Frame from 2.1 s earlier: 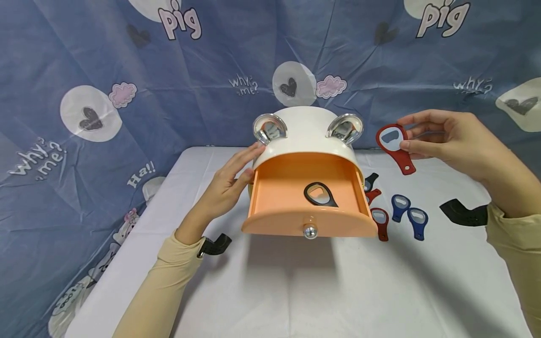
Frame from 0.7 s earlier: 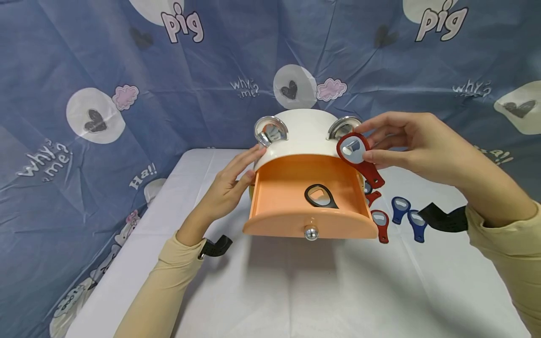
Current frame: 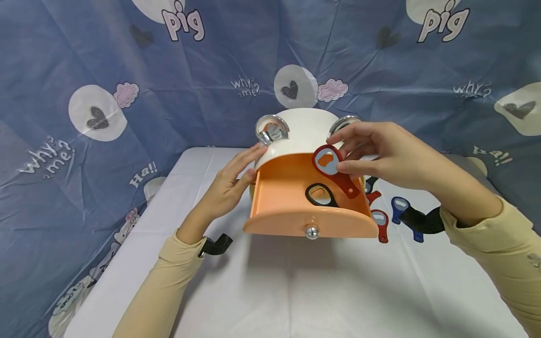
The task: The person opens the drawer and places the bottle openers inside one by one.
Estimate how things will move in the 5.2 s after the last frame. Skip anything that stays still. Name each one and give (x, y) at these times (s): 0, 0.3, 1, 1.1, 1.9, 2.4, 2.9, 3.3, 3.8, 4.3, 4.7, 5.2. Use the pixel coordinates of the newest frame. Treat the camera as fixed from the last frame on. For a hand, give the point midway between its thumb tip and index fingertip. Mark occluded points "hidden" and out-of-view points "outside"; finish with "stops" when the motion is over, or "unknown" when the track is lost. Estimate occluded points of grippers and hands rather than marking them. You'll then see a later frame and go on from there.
red bottle opener: (335, 169) (324, 175) (305, 184) (303, 185) (299, 189) (293, 196) (290, 200) (282, 202) stops
right hand: (326, 159) (314, 164) (296, 173) (294, 174) (288, 179) (281, 189) (281, 197) (283, 193) (286, 188) (296, 177) (314, 175) (333, 196)

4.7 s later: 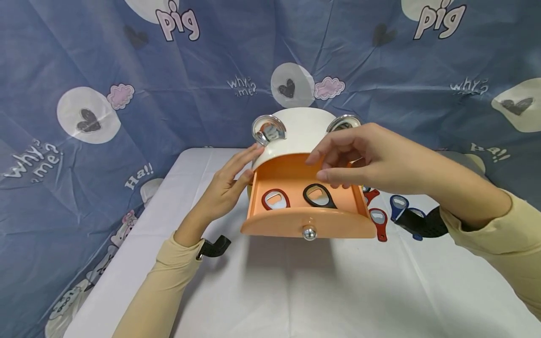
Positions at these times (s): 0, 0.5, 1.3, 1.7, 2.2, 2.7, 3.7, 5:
orange drawer with silver knob: (308, 203) (308, 203) (308, 203) (308, 203) (308, 201) (308, 194) (306, 183) (306, 173)
right hand: (309, 174) (327, 195) (317, 256) (305, 258) (301, 249) (302, 237) (299, 213) (297, 194)

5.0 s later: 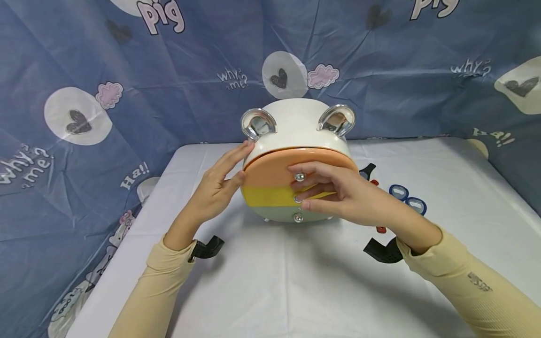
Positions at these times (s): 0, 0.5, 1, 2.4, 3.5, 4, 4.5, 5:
right hand: (289, 190) (287, 187) (288, 188) (297, 209) (288, 203) stops

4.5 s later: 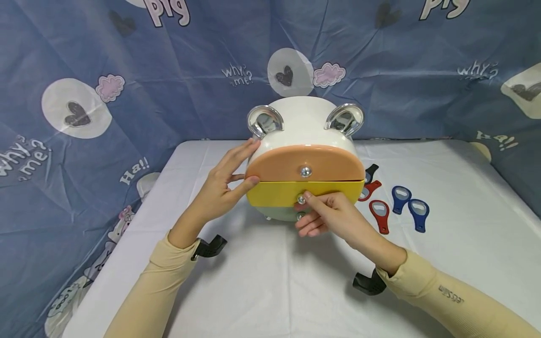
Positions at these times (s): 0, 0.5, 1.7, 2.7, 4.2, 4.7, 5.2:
yellow drawer with silver knob: (303, 193) (302, 194) (306, 205) (308, 216) (308, 221) stops
right hand: (292, 204) (292, 204) (296, 225) (297, 246) (298, 257) stops

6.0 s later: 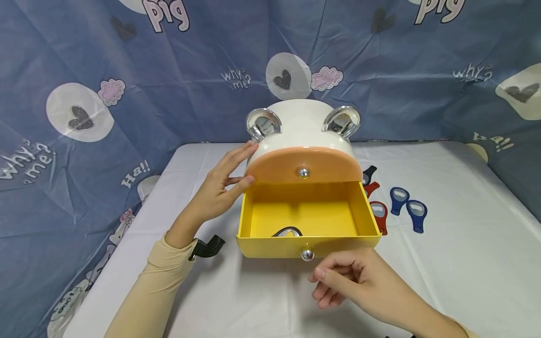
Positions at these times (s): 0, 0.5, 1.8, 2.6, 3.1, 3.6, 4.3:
right hand: (311, 279) (342, 246) (391, 167) (401, 173) (407, 182) (410, 192) (410, 199)

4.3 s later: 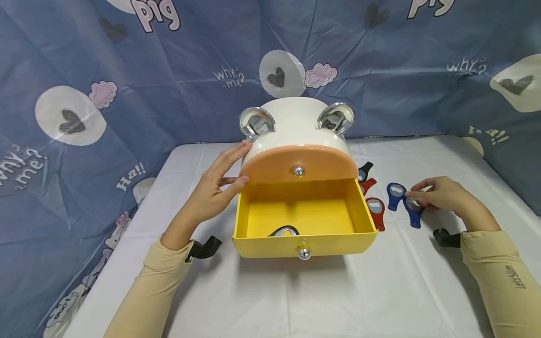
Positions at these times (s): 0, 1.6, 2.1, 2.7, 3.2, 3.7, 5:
blue bottle opener: (414, 210) hidden (421, 206) (421, 206) (421, 204) (421, 203) (418, 200)

